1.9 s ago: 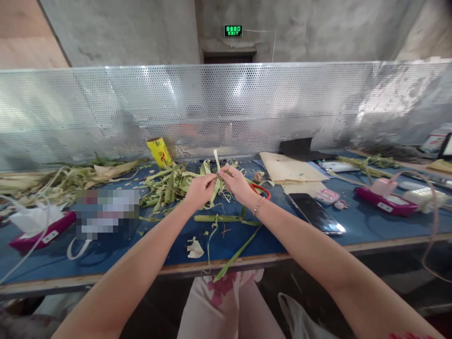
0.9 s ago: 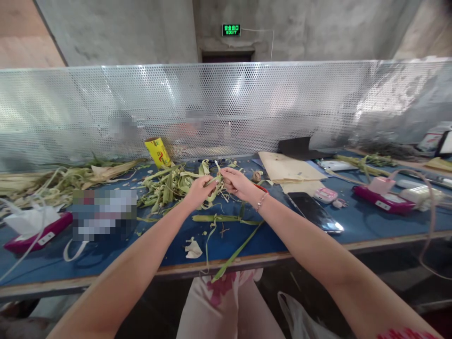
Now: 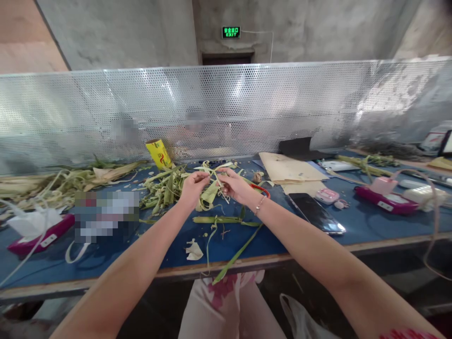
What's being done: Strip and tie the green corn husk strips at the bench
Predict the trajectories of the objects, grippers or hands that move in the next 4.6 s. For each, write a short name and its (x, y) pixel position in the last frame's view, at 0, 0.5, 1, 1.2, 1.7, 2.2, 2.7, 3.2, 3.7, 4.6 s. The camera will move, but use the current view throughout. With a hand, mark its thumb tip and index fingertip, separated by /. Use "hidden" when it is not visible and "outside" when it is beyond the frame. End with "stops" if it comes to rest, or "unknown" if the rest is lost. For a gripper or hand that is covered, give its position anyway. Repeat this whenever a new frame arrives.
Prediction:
left hand: (211, 178)/(208, 176) (213, 182)/(209, 180) (211, 175)/(212, 178) (207, 173)/(209, 179) (222, 188)/(220, 190) (219, 183)/(217, 185) (214, 179)/(211, 183) (213, 180)/(212, 182) (210, 183)/(209, 177) (213, 182)/(209, 175)
right hand: (218, 176)/(218, 173) (221, 184)/(214, 183) (218, 186)/(217, 191) (218, 185)/(214, 188) (217, 180)/(215, 179) (220, 176)/(220, 175) (220, 183)/(217, 183) (217, 182)/(216, 185) (220, 184)/(213, 186) (220, 184)/(213, 185)

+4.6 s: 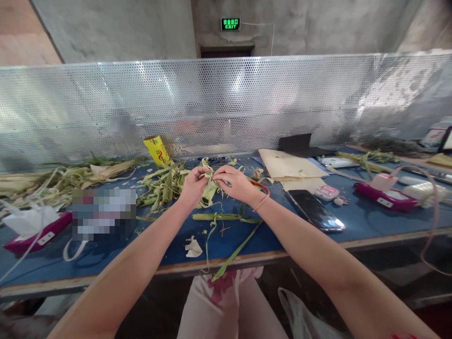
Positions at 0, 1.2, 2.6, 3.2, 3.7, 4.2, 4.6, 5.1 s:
left hand: (212, 178)/(208, 172) (215, 178)/(213, 179) (219, 180)/(216, 180) (214, 175)/(211, 178) (219, 185)/(214, 185) (220, 178)/(220, 186) (220, 178)/(219, 186) (217, 181)/(215, 184)
right hand: (219, 181)/(212, 182) (215, 185)/(218, 183) (217, 175)/(220, 178) (221, 179)/(222, 182) (217, 177)/(216, 177) (221, 177)/(213, 170) (217, 173)/(215, 170) (214, 177)/(217, 179)

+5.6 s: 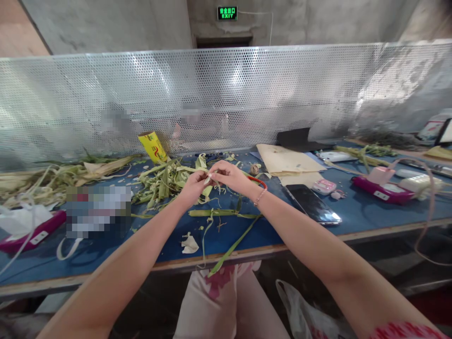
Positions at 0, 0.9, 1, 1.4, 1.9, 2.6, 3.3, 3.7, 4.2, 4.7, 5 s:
left hand: (215, 179)/(211, 181) (216, 177)/(211, 176) (216, 177)/(210, 175) (215, 178)/(210, 176) (215, 177)/(209, 175) (210, 172)/(206, 175) (202, 170)/(201, 173) (204, 171)/(204, 174) (199, 170)/(199, 172) (196, 167)/(196, 170) (201, 170)/(202, 172)
right hand: (210, 175)/(209, 177) (215, 170)/(217, 170) (214, 171)/(216, 169) (215, 170)/(218, 167) (214, 172)/(218, 169) (218, 170)/(217, 164) (214, 171)/(211, 173) (212, 167)/(211, 172) (210, 175)/(211, 173) (210, 177)/(209, 171) (211, 166)/(215, 174)

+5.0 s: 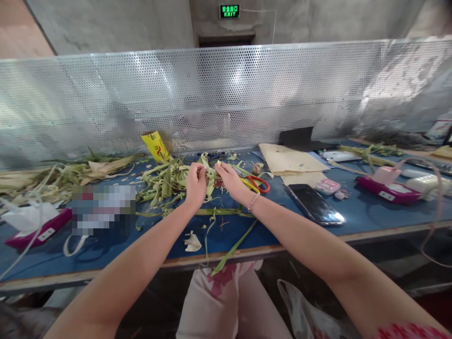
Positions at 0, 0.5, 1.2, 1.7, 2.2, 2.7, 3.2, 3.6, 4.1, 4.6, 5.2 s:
pale green corn husk strip bundle: (211, 174) (214, 174) (215, 174) (217, 174) (221, 173) (223, 172) (221, 172) (222, 172) (221, 172) (216, 174) (213, 176)
left hand: (204, 168)/(205, 171) (207, 168)/(206, 171) (206, 166)/(203, 170) (205, 165)/(202, 172) (219, 171)/(215, 177) (222, 177)/(220, 174) (222, 172)/(219, 177) (224, 176)/(219, 176) (219, 169)/(218, 175) (216, 166)/(208, 174) (207, 164)/(203, 174)
right hand: (214, 165)/(218, 173) (222, 161)/(226, 169) (226, 157)/(224, 163) (228, 157)/(224, 163) (229, 157)/(225, 162) (234, 154)/(229, 158) (228, 155)/(224, 160) (230, 155)/(226, 158) (228, 155)/(224, 159) (222, 160)/(225, 168) (218, 163)/(221, 170)

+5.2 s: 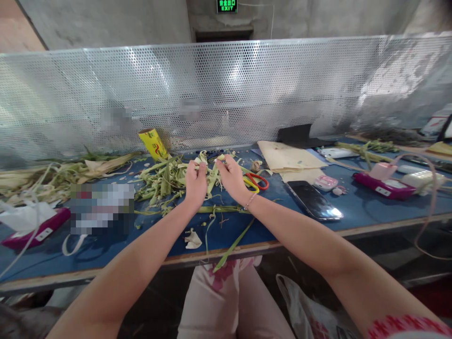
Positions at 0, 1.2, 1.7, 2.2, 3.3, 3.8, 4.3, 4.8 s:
right hand: (217, 161)/(220, 167) (213, 161)/(216, 172) (214, 166)/(217, 169) (211, 167)/(213, 169) (209, 165)/(215, 170) (216, 165)/(219, 171) (217, 161)/(216, 166) (219, 159)/(221, 166)

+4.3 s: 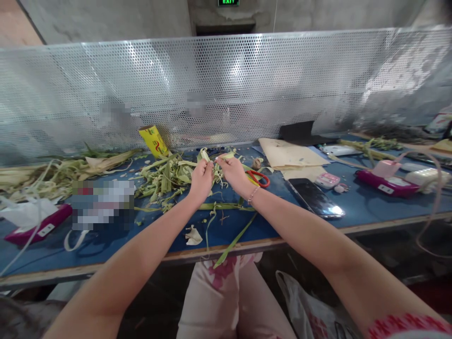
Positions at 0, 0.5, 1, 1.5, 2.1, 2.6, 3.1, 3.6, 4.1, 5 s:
left hand: (214, 160)/(212, 168) (206, 169)/(211, 169) (220, 169)/(215, 168) (205, 159)/(204, 163) (205, 164)/(202, 168) (207, 173)/(206, 168) (212, 167)/(211, 164) (216, 171)/(215, 162) (216, 164)/(214, 169) (210, 163)/(206, 166)
right hand: (218, 159)/(216, 164) (220, 156)/(222, 164) (222, 161)/(226, 167) (217, 162)/(217, 162) (214, 161)/(216, 167) (216, 159)/(215, 164) (217, 158)/(217, 160) (217, 156)/(220, 158) (217, 159)/(218, 160) (216, 172)/(210, 170)

